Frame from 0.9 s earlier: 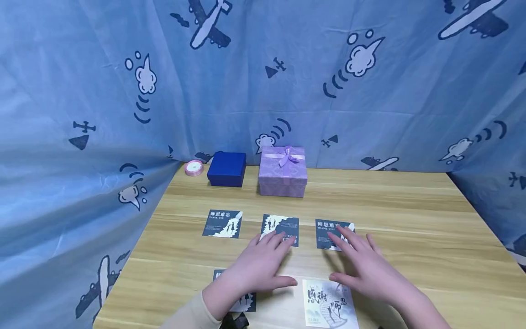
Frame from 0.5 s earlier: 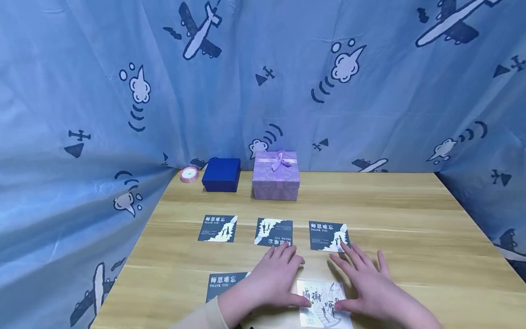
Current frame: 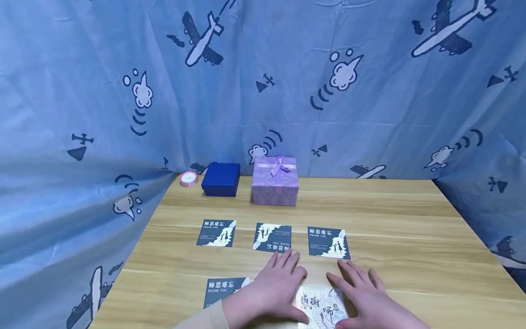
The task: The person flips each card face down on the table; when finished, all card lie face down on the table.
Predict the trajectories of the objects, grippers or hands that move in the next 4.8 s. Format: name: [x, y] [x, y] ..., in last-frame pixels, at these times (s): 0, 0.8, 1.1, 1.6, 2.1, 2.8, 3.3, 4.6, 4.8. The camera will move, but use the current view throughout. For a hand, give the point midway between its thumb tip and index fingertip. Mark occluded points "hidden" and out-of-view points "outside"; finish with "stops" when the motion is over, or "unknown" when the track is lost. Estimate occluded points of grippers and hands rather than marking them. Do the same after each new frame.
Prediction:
white calligraphy card: [322, 309] [321, 308] [322, 305] [321, 305] [321, 304] [326, 279] [323, 299] stops
left hand: [317, 296] [313, 299] [313, 298] [313, 300] [310, 287] [317, 273] [317, 306] [324, 247] [323, 241]
right hand: [338, 299] [346, 306] [344, 305] [344, 302] [343, 293] [353, 277] [348, 306] [349, 243] [349, 242]

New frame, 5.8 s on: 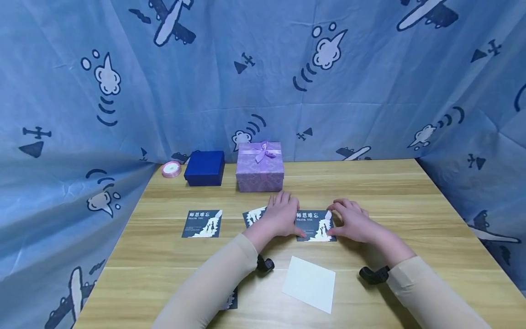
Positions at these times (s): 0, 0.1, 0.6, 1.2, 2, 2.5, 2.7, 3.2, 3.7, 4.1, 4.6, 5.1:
dark teal thank-you card: [261, 220] [261, 220] [261, 220] [261, 220] [261, 220] [264, 219] [264, 219] [261, 219] [260, 221] [263, 218] [260, 207] [258, 215]
left hand: [311, 223] [310, 220] [312, 207] [312, 227] [299, 231] [272, 221] [266, 220] [257, 221] [258, 223] [255, 213] [251, 206] [259, 216]
right hand: [335, 220] [336, 218] [344, 206] [345, 224] [307, 224] [284, 223] [280, 222] [275, 220] [277, 218] [280, 209] [281, 205] [278, 213]

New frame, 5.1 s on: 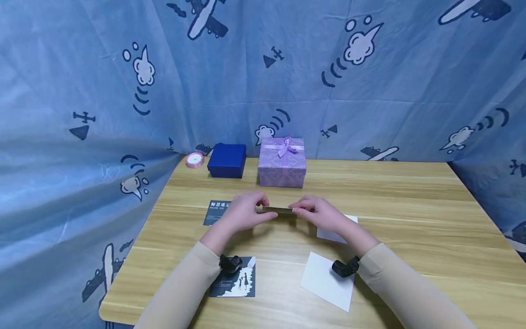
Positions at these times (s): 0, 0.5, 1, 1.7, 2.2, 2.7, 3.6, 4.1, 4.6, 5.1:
left hand: [280, 211] [279, 211] [245, 206] [225, 206] [225, 208] [224, 203] [230, 218] [231, 215] [229, 218] [243, 259]
right hand: [299, 209] [295, 212] [267, 209] [237, 208] [239, 210] [240, 203] [232, 224] [234, 223] [234, 238] [252, 260]

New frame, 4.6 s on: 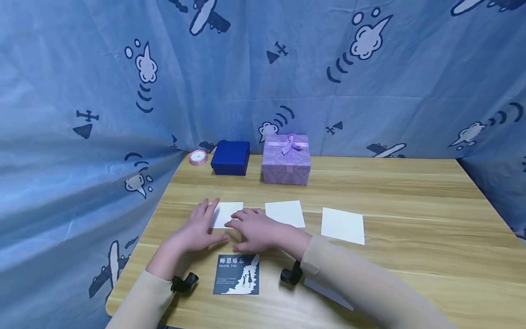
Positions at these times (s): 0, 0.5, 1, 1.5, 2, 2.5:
dark teal thank-you card: [237, 274] [237, 274] [237, 274] [239, 268] [244, 251] [244, 255]
left hand: [233, 217] [246, 258] [249, 272] [252, 255] [251, 244] [250, 258]
right hand: [238, 237] [256, 259] [257, 270] [263, 257] [264, 246] [261, 259]

